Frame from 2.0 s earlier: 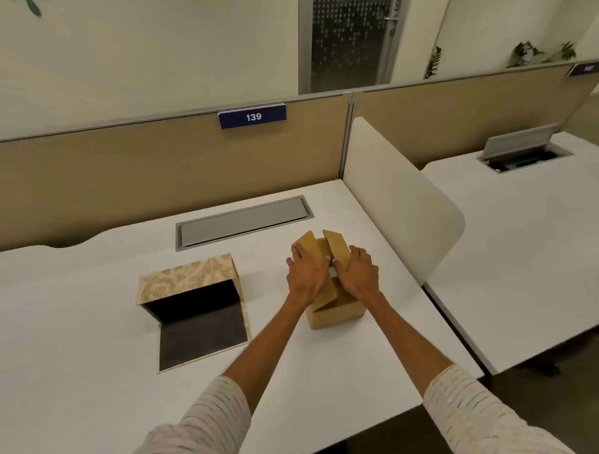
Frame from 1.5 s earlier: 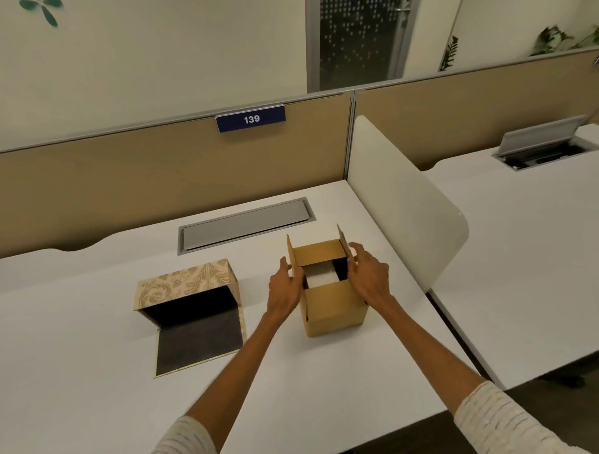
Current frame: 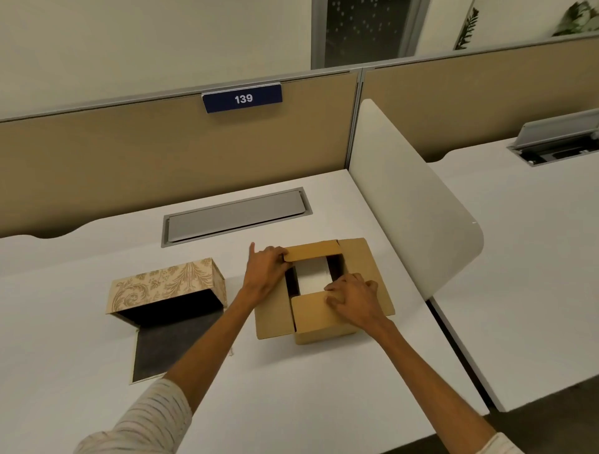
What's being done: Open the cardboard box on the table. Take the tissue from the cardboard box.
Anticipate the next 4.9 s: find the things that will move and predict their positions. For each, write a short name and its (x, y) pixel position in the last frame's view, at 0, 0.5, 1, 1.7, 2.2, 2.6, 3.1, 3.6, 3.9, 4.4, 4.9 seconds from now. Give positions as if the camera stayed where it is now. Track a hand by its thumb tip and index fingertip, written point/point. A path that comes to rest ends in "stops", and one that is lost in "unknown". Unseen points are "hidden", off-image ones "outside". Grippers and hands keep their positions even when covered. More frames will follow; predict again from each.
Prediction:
stack of white tissues: (314, 279) (314, 279) (314, 279) (314, 279) (314, 279) (319, 289) (316, 289) (315, 286) (321, 283) (288, 277) (177, 300)
left hand: (291, 259)/(286, 251) (282, 226)/(280, 223) (286, 249)/(287, 239) (278, 258)/(288, 261) (300, 254)/(298, 249) (311, 262)/(299, 250) (319, 257)/(288, 270) (317, 256)/(304, 267) (320, 248)/(318, 262) (267, 234)/(263, 241) (148, 281)/(150, 282)
right hand: (328, 296)/(327, 289) (331, 305)/(334, 309) (333, 342)/(330, 321) (336, 331)/(329, 328) (333, 319)/(328, 314) (321, 297)/(330, 282) (307, 297)/(326, 300) (304, 291)/(316, 297) (311, 279)/(317, 288) (287, 278)/(294, 274) (210, 283)/(224, 278)

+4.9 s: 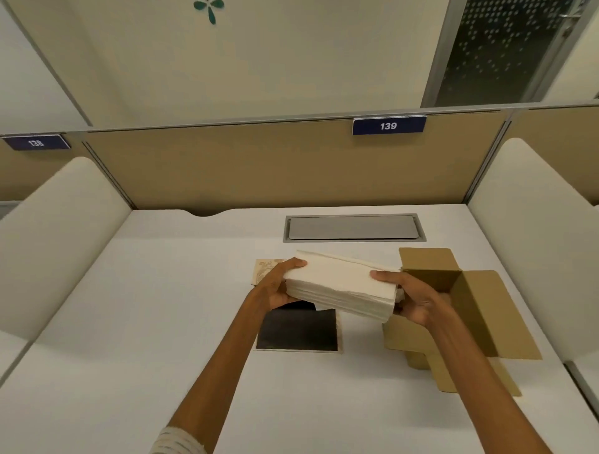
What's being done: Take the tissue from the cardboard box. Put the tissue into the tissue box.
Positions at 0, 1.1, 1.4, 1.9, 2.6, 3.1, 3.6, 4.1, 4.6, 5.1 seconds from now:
stack of white tissues: (341, 285) (292, 309) (294, 310) (293, 308) (293, 307) (292, 304) (290, 302) (284, 305) stops
floral patterned tissue box: (295, 314) (295, 314) (295, 314) (295, 314) (295, 314) (295, 314) (295, 314) (300, 276) (300, 277) (297, 295)
left hand: (309, 264)/(302, 266) (267, 302)/(271, 304) (268, 303)/(264, 307) (269, 303)/(250, 296) (281, 328)/(276, 291) (282, 324)/(279, 290) (293, 320)/(278, 287) (285, 275)/(279, 250) (283, 289)/(278, 256) (281, 305)/(275, 272)
right hand: (371, 278)/(371, 278) (327, 297)/(324, 300) (327, 299)/(332, 304) (332, 302)/(343, 300) (316, 332)/(318, 295) (316, 329)/(317, 293) (306, 316)/(321, 290) (304, 279)/(315, 251) (303, 284)/(316, 257) (304, 304)/(315, 275)

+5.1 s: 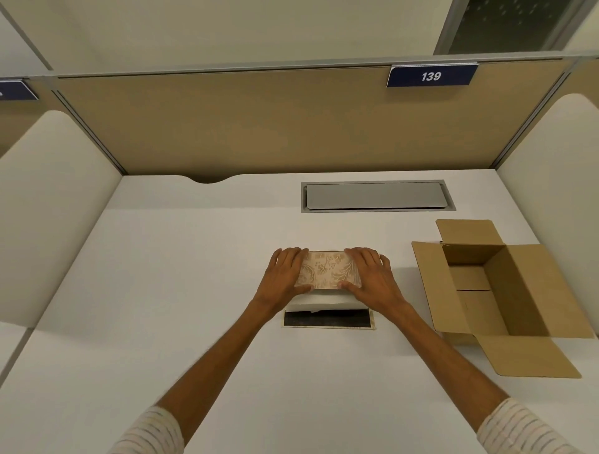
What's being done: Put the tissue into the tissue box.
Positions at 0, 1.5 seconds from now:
floral patterned tissue box: (327, 273) (328, 296)
left hand: (313, 286)/(304, 250) (312, 320)/(297, 289)
right hand: (339, 284)/(349, 253) (346, 321)/(357, 293)

